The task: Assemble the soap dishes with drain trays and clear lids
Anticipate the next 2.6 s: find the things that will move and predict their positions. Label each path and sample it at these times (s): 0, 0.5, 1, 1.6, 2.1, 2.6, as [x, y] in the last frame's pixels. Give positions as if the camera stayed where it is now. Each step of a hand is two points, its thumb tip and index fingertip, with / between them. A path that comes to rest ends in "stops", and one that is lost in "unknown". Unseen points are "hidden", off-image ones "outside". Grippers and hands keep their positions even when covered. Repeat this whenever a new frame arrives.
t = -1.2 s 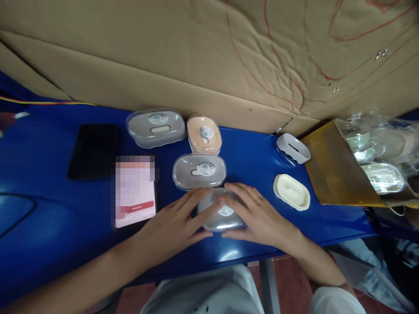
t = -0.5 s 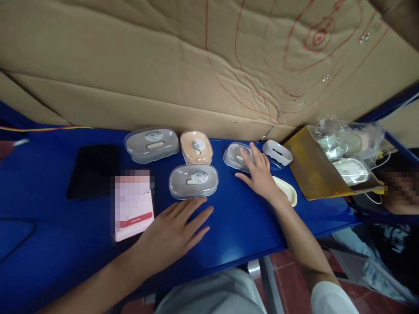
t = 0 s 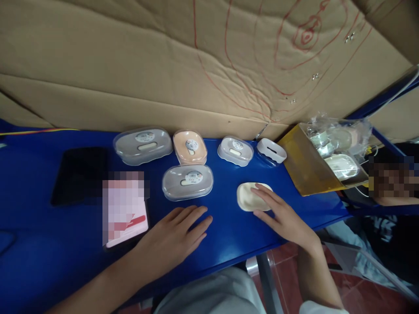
cream soap dish base: [255, 197] [238, 200] [235, 208] [220, 230] hidden hidden
grey slotted drain tray: [272, 150] [270, 157] [235, 203] [220, 226] [222, 226] [223, 231]
clear lid with sticker: [269, 158] [269, 158] [269, 158] [266, 166] [220, 223] [220, 230]
left hand: [201, 230]/[212, 220] [212, 249]/[226, 226] [211, 240]/[225, 223] [209, 245]/[208, 235] [209, 239]/[217, 212] [206, 242]/[219, 213]
right hand: [258, 208]/[253, 188] [272, 168]/[270, 164] [245, 219]/[238, 212] [263, 175]/[270, 161] [234, 244]/[224, 219] [230, 253]/[225, 225]

